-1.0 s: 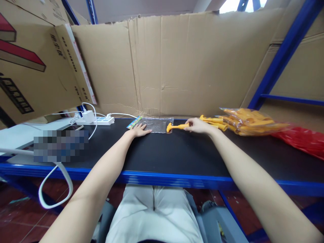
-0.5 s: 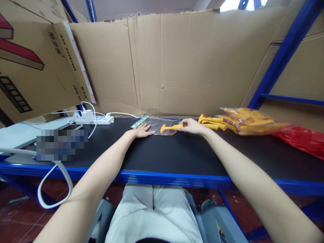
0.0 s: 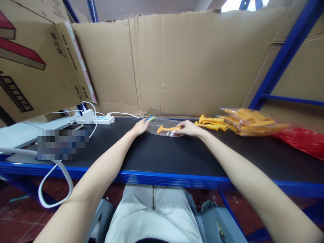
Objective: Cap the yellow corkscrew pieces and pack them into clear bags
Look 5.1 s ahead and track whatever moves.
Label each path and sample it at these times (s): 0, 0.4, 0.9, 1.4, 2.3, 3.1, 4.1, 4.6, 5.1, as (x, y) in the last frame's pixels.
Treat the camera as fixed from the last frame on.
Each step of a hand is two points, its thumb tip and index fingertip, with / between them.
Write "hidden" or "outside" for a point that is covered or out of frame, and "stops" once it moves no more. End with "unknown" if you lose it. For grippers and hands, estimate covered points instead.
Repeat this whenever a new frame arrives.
clear plastic bag with colorful header: (162, 127) (166, 129) (171, 131) (171, 129) (162, 127) (154, 126) (162, 130) (165, 130) (170, 133)
yellow corkscrew piece: (169, 130) (167, 130) (161, 130) (159, 130) (154, 130) (145, 128) (159, 134) (158, 134) (162, 136)
yellow corkscrew piece: (208, 126) (208, 126) (208, 126) (208, 126) (208, 126) (195, 126) (165, 128) (164, 128) (168, 128)
left hand: (151, 121)/(149, 119) (149, 122)/(151, 123) (151, 122)/(154, 122) (152, 121)/(154, 122) (153, 126)/(155, 128) (143, 124)/(142, 127) (158, 128)/(159, 126) (159, 128)/(156, 125) (163, 130)/(163, 124)
right hand: (174, 133)/(174, 132) (173, 132)/(173, 131) (170, 136)/(167, 130) (165, 135)/(164, 132) (172, 126)/(168, 125) (196, 127)/(199, 127) (170, 129)/(168, 122) (172, 133)/(174, 132) (170, 131)/(170, 130)

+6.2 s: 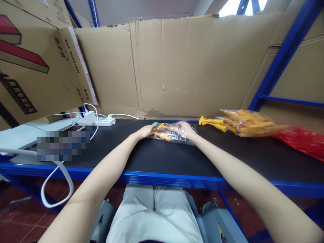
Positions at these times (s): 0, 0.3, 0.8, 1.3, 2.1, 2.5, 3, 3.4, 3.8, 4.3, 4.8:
clear plastic bag with colorful header: (171, 132) (171, 132) (170, 132) (170, 134) (167, 134) (159, 130) (158, 130) (159, 130) (158, 130) (158, 131) (162, 132)
yellow corkscrew piece: (160, 134) (160, 134) (160, 134) (157, 136) (157, 137) (150, 134) (149, 133) (149, 134) (149, 133) (149, 133) (152, 136)
yellow corkscrew piece: (166, 128) (165, 127) (163, 127) (161, 128) (162, 127) (155, 125) (154, 125) (154, 125) (154, 125) (155, 125) (158, 127)
yellow corkscrew piece: hidden hidden hidden hidden (213, 122) (213, 122) (208, 121) (201, 127) (192, 134) (189, 127) (177, 130)
left hand: (155, 125)/(158, 126) (156, 125)/(157, 129) (156, 125)/(156, 129) (155, 124)/(155, 127) (159, 128)/(159, 126) (151, 126)/(151, 124) (150, 126)/(150, 124) (150, 127)/(150, 125) (150, 127)/(150, 125) (150, 127)/(150, 125) (154, 126)/(154, 124)
right hand: (175, 131)/(175, 128) (171, 129)/(173, 126) (171, 132)/(170, 132) (166, 142)/(160, 137) (165, 134)/(166, 133) (183, 122)/(181, 124) (212, 126)/(215, 123) unknown

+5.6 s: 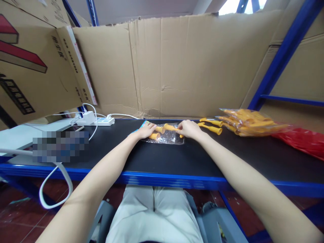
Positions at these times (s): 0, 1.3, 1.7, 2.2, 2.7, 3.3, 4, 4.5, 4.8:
clear plastic bag with colorful header: (163, 133) (166, 134) (165, 133) (162, 130) (156, 128) (156, 128) (162, 131) stops
yellow corkscrew piece: (173, 129) (161, 128) (161, 127) (159, 126) (153, 125) (152, 125) (158, 126) hidden hidden
yellow corkscrew piece: (211, 128) (211, 128) (211, 128) (211, 128) (205, 125) (196, 131) (177, 130) (171, 132) (164, 133)
left hand: (156, 125)/(157, 127) (154, 121)/(154, 125) (155, 123)/(155, 127) (156, 127)/(155, 128) (149, 127)/(148, 127) (148, 127)/(147, 127) (155, 129)/(154, 129) (157, 123)/(156, 126) (154, 119)/(154, 122)
right hand: (177, 131)/(178, 131) (168, 135)/(165, 135) (168, 135)/(165, 134) (168, 132)/(164, 129) (201, 125)/(204, 123) (199, 131)/(195, 129) (176, 133)/(178, 132) (174, 134)/(175, 134) (174, 128)/(172, 125)

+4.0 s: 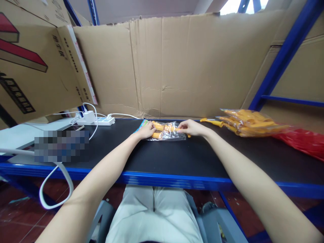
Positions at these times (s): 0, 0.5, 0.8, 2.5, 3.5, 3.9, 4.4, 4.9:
yellow corkscrew piece: (177, 130) (172, 133) (165, 133) (158, 131) hidden hidden hidden hidden
yellow corkscrew piece: (212, 122) (212, 122) (212, 122) (208, 129) (180, 128) (177, 128) (172, 132) (172, 134)
left hand: (155, 129)/(154, 129) (158, 123)/(156, 126) (154, 119)/(155, 122) (149, 125)/(148, 122) (152, 121)/(153, 122) (154, 120)/(154, 121) (160, 123)/(157, 121) (162, 126)/(162, 125)
right hand: (176, 133)/(179, 132) (175, 134)/(175, 134) (175, 128)/(172, 125) (208, 124)/(205, 122) (180, 132)/(179, 129) (178, 132)/(175, 129) (175, 131)/(172, 129) (177, 130)/(177, 130)

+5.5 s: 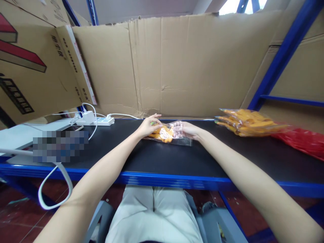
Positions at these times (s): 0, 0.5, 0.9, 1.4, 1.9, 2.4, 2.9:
clear plastic bag with colorful header: (166, 132) (165, 131) (160, 133) (161, 137) (169, 143) (166, 142) (166, 143)
left hand: (162, 126)/(162, 126) (154, 125)/(155, 120) (150, 118)/(150, 124) (150, 122)/(149, 124) (154, 127)/(151, 129) (153, 128)/(152, 125) (156, 128)/(154, 125)
right hand: (172, 130)/(169, 127) (177, 119)/(177, 127) (182, 125)/(184, 127) (176, 126)/(181, 133) (175, 128)/(177, 131) stops

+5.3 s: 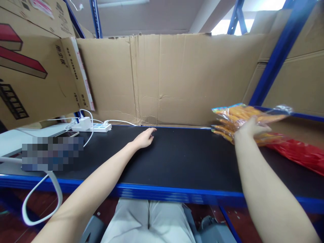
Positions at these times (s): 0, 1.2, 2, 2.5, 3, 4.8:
clear plastic bag with colorful header: (249, 115) (256, 123) (248, 122) (248, 122) (248, 122) (252, 125)
left hand: (153, 138)/(158, 131) (154, 138)/(157, 131) (142, 135)/(137, 128) (101, 120)/(85, 115) (96, 121)/(81, 121) (152, 136)/(151, 125)
right hand: (255, 119)/(258, 120) (236, 118)/(259, 110) (185, 136)/(182, 129) (184, 137)/(183, 134) (184, 136)/(183, 134) (228, 119)/(239, 118)

